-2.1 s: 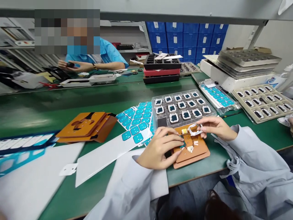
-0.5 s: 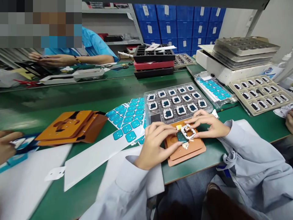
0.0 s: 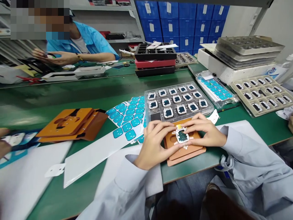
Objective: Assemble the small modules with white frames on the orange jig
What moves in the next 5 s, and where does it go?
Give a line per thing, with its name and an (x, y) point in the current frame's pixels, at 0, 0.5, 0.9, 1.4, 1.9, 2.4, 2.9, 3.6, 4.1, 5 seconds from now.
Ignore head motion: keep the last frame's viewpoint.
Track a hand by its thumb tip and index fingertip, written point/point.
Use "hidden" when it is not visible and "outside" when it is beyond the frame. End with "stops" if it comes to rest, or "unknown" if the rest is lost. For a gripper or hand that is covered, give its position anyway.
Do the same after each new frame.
white square frame: (182, 136) (183, 135) (183, 136) (187, 134) (185, 133) (184, 135) (154, 115) (157, 117) (133, 110) outside
teal square module: (182, 136) (183, 136) (183, 136) (187, 134) (185, 133) (184, 133) (154, 115) (157, 117) (133, 110) outside
clear plastic tray of modules: (178, 104) (178, 104) (178, 104) (178, 104) (178, 104) (178, 104) (178, 104) (178, 104) (167, 95) (61, 119)
left hand: (183, 143)/(178, 129) (183, 143)/(179, 129) (183, 147)/(181, 130) (187, 145)/(183, 120) (183, 140)/(185, 133) (183, 142)/(179, 139) (151, 113)/(155, 107) (154, 117)/(152, 115) (124, 113)/(117, 102) outside
right hand: (186, 144)/(184, 135) (186, 142)/(184, 136) (186, 143)/(186, 136) (191, 143)/(186, 124) (190, 138)/(185, 126) (190, 130)/(183, 128) (190, 131)/(181, 131) (207, 104)/(209, 106) (207, 103)/(204, 98) (202, 121)/(193, 124)

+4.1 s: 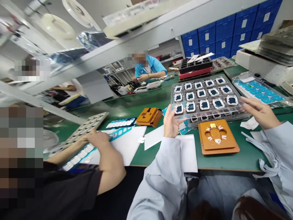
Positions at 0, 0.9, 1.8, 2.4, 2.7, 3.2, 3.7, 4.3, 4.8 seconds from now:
white square frame: (179, 109) (125, 121) (139, 119) stops
teal square module: (179, 109) (125, 121) (139, 119) stops
clear plastic tray of modules: (203, 98) (145, 112) stops
white backing strip with teal pieces: (158, 135) (158, 135) (164, 131) (193, 111) (192, 113) (188, 114) stops
teal square module: hidden hidden hidden hidden (211, 113) (213, 129) (214, 133) stops
left hand: (175, 110)/(170, 103) (117, 116)/(121, 116) (177, 128)/(172, 123) (198, 111)/(202, 103) (196, 113)/(200, 105) (198, 118)/(198, 115) (210, 140)/(214, 136) (211, 145)/(217, 136) (211, 144)/(218, 136)
right hand: (241, 105)/(238, 100) (234, 120)/(226, 124) (230, 120)/(227, 122) (209, 113)/(206, 114) (211, 111)/(209, 113) (217, 124)/(216, 125) (216, 128)/(214, 131) (226, 114)/(223, 114) (228, 112)/(223, 110)

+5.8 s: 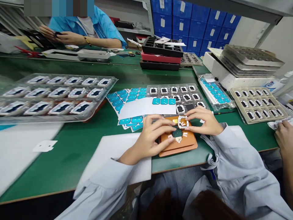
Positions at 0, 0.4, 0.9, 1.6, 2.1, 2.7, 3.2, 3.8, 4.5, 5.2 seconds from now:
white backing strip with teal pieces: (146, 108) (146, 108) (146, 108) (146, 108) (160, 105) (161, 112) (163, 111) (150, 99) (147, 110) (147, 110)
teal square module: (177, 133) (176, 130) (176, 131) (190, 108) hidden hidden hidden hidden (190, 108) (190, 108)
white square frame: (183, 122) (176, 130) (176, 131) (190, 108) stops
teal square module: (172, 101) (172, 101) (172, 101) (171, 102) (180, 103) (172, 110) (175, 117) (177, 131) (174, 131) (177, 132)
teal square module: (164, 101) (164, 101) (164, 101) (163, 102) (171, 101) hidden hidden (166, 91) (173, 105) (173, 105)
left hand: (172, 137)/(174, 131) (176, 136)/(173, 123) (174, 138)/(173, 126) (161, 112)/(148, 102) (160, 113)/(152, 101) (160, 118)/(162, 112) (160, 118)/(163, 110) (152, 107)/(144, 100) (168, 133)/(173, 132) (173, 141)/(176, 135)
right hand: (184, 130)/(185, 123) (179, 137)/(179, 130) (179, 139)/(180, 132) (192, 109)/(191, 108) (188, 113)/(184, 111) (178, 124)/(172, 121) (186, 123)/(177, 120) (184, 128)/(179, 128) (177, 142)/(175, 142) (198, 110)/(197, 109)

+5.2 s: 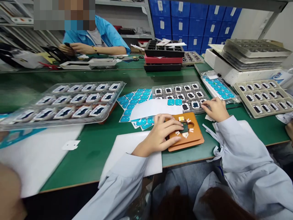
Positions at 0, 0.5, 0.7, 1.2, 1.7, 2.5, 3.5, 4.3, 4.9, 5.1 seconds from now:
teal square module: (184, 128) (183, 130) (184, 131) (185, 131) (185, 130) (183, 126) (184, 126) (187, 125) (201, 102) (205, 102)
white square frame: (204, 103) (189, 118) (188, 120) (189, 122) (189, 120) (183, 126) (184, 126) (187, 125) (201, 102) (205, 102)
left hand: (181, 136)/(183, 131) (184, 145)/(188, 132) (185, 145)/(187, 133) (186, 146)/(187, 133) (186, 144)/(186, 135) (183, 134)/(180, 119) (183, 132)/(181, 121) (186, 138)/(187, 117) (167, 111)/(157, 102) (166, 111)/(159, 103)
right hand: (203, 106)/(202, 105) (194, 119)/(191, 117) (193, 125)/(192, 124) (195, 126)/(193, 121) (194, 125)/(192, 121) (186, 132)/(187, 127) (186, 132)/(186, 127) (187, 134)/(187, 121) (199, 108)/(201, 98) (205, 104)/(204, 100)

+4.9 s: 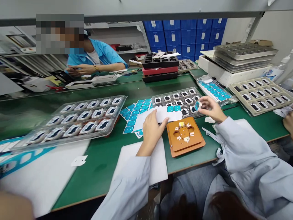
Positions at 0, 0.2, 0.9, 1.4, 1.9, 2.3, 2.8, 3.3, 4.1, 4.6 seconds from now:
white backing strip with teal pieces: (158, 116) (160, 115) (169, 114) (156, 107) (158, 115) (159, 113) stops
teal square module: (177, 108) (176, 106) (186, 116) (183, 131) (184, 131) (182, 134) (184, 133) stops
white square frame: (184, 112) (184, 112) (184, 112) (184, 112) (184, 112) (184, 112) (185, 111) (185, 110) (188, 122) (189, 124)
left hand: (167, 118)/(157, 110) (166, 118)/(158, 111) (168, 120)/(172, 113) (155, 115)/(143, 108) (165, 120)/(166, 117) (179, 135)/(180, 134) (182, 145)/(186, 134) (182, 147)/(187, 136) (184, 148)/(187, 136) (184, 149)/(187, 137)
right hand: (197, 111)/(198, 102) (202, 107)/(201, 103) (188, 117)/(187, 117) (190, 126)/(186, 130) (188, 130)/(184, 134) (191, 132)/(184, 138) (192, 114)/(183, 115) (187, 114)/(182, 115) (192, 124)/(190, 122) (193, 129)/(191, 124)

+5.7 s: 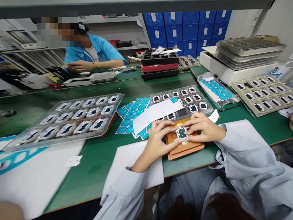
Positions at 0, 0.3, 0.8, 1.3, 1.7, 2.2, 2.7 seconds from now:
white backing strip with teal pieces: (157, 112) (157, 112) (157, 112) (157, 112) (163, 108) (172, 113) (172, 116)
teal square module: (182, 133) (183, 131) (186, 124) (189, 110) (183, 111) hidden hidden
white square frame: (182, 133) (183, 131) (186, 125) (188, 111) (183, 111) hidden hidden
left hand: (182, 140)/(178, 130) (181, 143)/(181, 125) (176, 141)/(184, 132) (164, 119)/(164, 114) (160, 121)/(162, 114) (163, 125)/(167, 118) (166, 126)/(168, 119)
right hand: (185, 139)/(185, 137) (185, 139)/(182, 129) (190, 131)/(187, 119) (189, 114)/(187, 106) (186, 111)/(185, 111) (188, 114)/(187, 107) (192, 122)/(187, 121)

